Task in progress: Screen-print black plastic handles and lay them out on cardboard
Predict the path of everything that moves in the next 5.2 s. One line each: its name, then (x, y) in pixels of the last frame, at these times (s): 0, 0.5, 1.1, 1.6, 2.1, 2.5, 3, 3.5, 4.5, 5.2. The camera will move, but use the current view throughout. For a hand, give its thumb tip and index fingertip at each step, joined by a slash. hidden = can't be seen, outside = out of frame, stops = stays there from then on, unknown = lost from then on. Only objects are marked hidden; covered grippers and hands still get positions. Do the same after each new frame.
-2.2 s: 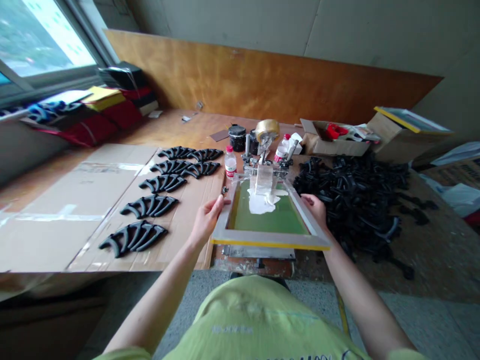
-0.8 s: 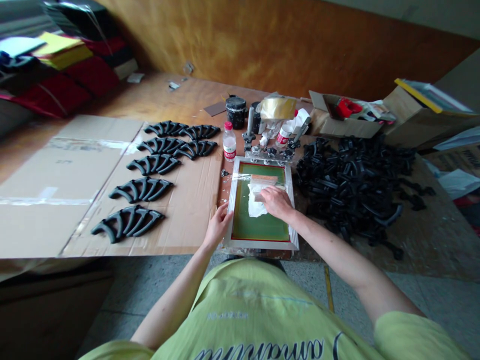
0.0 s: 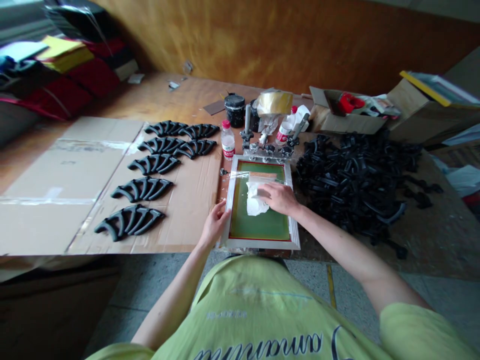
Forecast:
yellow-edged screen printing frame: (261, 203) (286, 150) (287, 134) stops
black plastic handle: hidden (266, 205) (234, 203) (200, 197) stops
black plastic handle: hidden hidden hidden hidden (310, 207) (264, 204) (258, 203) (261, 209) stops
left hand: (232, 210)/(227, 202) (210, 141)/(225, 141) (239, 204)/(238, 211) (209, 202)/(204, 207) (199, 224)/(198, 227) (206, 206)/(208, 210) (221, 180)/(223, 183) (204, 123)/(223, 133) (206, 123)/(220, 147) (207, 125)/(222, 145)
right hand: (261, 200)/(256, 193) (286, 187)/(288, 188) (272, 211)/(268, 210) (314, 214)/(312, 213) (312, 201)/(315, 201) (267, 204)/(261, 200) (263, 203)/(257, 203) (275, 157)/(274, 161) (273, 150)/(272, 159) (282, 174)/(279, 175)

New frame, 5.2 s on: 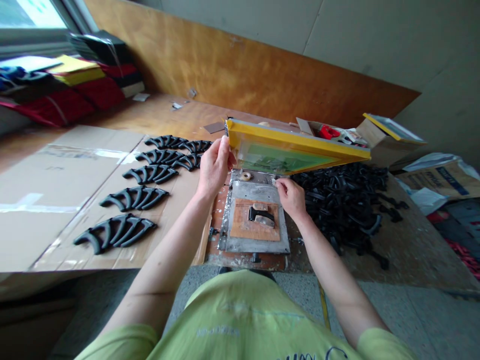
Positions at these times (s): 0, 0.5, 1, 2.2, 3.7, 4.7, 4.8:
yellow-edged screen printing frame: (285, 151) (258, 214) (256, 214) (267, 199) (292, 153) (276, 185) (267, 211)
small ink squeegee: hidden (261, 188) (255, 193) (268, 162) stops
black plastic handle: (261, 214) hidden hidden hidden (187, 208) (200, 200) (200, 200)
left hand: (226, 138)/(233, 155) (229, 218)/(226, 210) (228, 223)/(226, 217) (216, 181)/(228, 184) (195, 211)/(186, 219) (217, 162)/(231, 170) (221, 186)/(229, 193)
right hand: (279, 184)/(276, 185) (279, 186)/(284, 172) (260, 199)/(259, 193) (295, 173)/(294, 173) (311, 210)/(306, 211) (281, 209)/(275, 205) (294, 196)/(289, 194)

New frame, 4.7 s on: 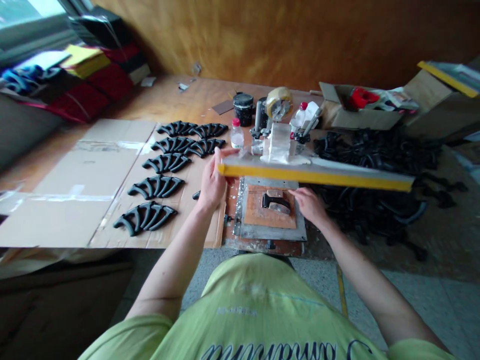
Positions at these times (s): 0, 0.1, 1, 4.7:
yellow-edged screen printing frame: (293, 169) (282, 196) (271, 200) (272, 200)
small ink squeegee: (280, 141) (280, 141) (274, 204) (278, 210)
left hand: (220, 150)/(239, 157) (228, 176)/(239, 182) (241, 206)/(238, 198) (242, 204)/(239, 197)
right hand: (298, 196)/(291, 191) (313, 182)/(308, 180) (279, 204)/(272, 205) (284, 209)/(279, 212)

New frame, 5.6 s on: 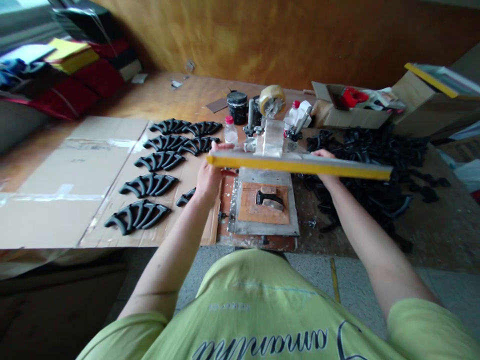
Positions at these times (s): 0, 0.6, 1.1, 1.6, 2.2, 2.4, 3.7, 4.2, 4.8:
yellow-edged screen printing frame: (285, 162) (291, 121) (291, 121) (291, 121) (295, 135) (271, 197) (272, 196) (298, 120) (298, 120)
black plastic handle: (270, 198) (247, 206) (179, 220) (182, 208) stops
black plastic handle: hidden hidden (314, 179) (322, 174) (266, 198) hidden hidden (265, 195) (187, 219)
left hand: (215, 142)/(233, 149) (253, 205)/(258, 213) (190, 210)/(194, 220) (193, 203)/(196, 218) (213, 124)/(234, 134) (227, 184)/(235, 186) (226, 186)/(232, 186) (242, 162)/(246, 167) (193, 214)/(198, 221)
right hand: (309, 153)/(307, 158) (253, 207)/(256, 208) (309, 177)/(318, 177) (316, 176)/(318, 176) (276, 201)/(267, 196) (306, 176)/(301, 174) (282, 157)/(284, 142) (269, 198)/(273, 198) (315, 186)/(313, 184)

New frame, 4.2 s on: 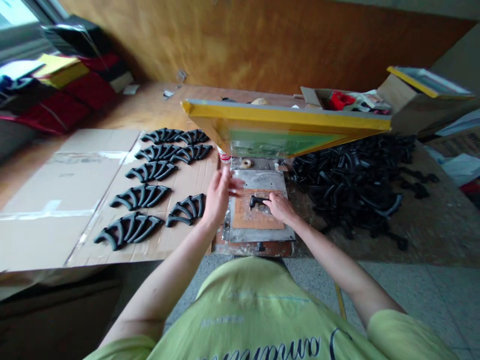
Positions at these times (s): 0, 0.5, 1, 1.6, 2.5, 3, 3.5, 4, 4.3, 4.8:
yellow-edged screen printing frame: (274, 130) (274, 130) (274, 130) (274, 130) (274, 130) (281, 128) (259, 202) (259, 203) (260, 202) (277, 160)
small ink squeegee: (261, 168) (261, 168) (261, 168) (261, 168) (261, 168) (261, 173) (261, 178) (263, 209) (263, 203) (260, 171)
black plastic handle: (202, 204) (202, 204) (202, 204) (201, 201) (206, 167) stops
black plastic handle: (193, 206) (193, 206) (193, 206) (193, 202) (200, 167) (199, 168) stops
black plastic handle: (185, 210) (185, 210) (185, 210) (186, 205) (193, 166) (192, 168) stops
black plastic handle: (177, 218) (177, 218) (177, 218) (177, 212) (182, 168) (183, 171) stops
black plastic handle: (259, 201) (181, 230) (177, 228) (171, 228) (175, 177) stops
black plastic handle: hidden hidden hidden (258, 198) (254, 192) (262, 199) hidden hidden hidden (198, 211)
left hand: (231, 170)/(236, 175) (186, 224)/(192, 231) (183, 222)/(185, 228) (205, 209)/(193, 210) (206, 177)/(197, 172) (199, 134)/(215, 146) (230, 209)/(223, 198) (230, 210)/(226, 202) (230, 210)/(225, 201) (202, 149)/(219, 152)
right hand: (263, 203)/(268, 203) (309, 189)/(307, 187) (303, 186)/(300, 178) (266, 205)/(255, 202) (262, 205)/(254, 199) (254, 227)/(247, 217) (267, 179)/(268, 159) (266, 210)/(262, 213) (260, 207)/(256, 203) (286, 173)/(288, 180)

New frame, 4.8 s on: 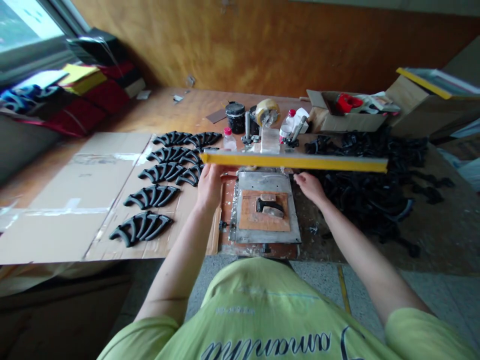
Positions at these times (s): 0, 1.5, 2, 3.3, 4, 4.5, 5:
yellow-edged screen printing frame: (285, 163) (290, 133) (266, 204) hidden (288, 136) stops
black plastic handle: hidden (268, 207) hidden hidden (251, 210) hidden hidden
left hand: (214, 152)/(229, 155) (208, 157)/(219, 160) (232, 207)/(232, 201) unknown
right hand: (292, 176)/(294, 182) (268, 208)/(266, 206) (301, 178)/(296, 174) (285, 163)/(287, 147) (261, 214)/(259, 216) (306, 194)/(304, 194) (305, 193)/(306, 188)

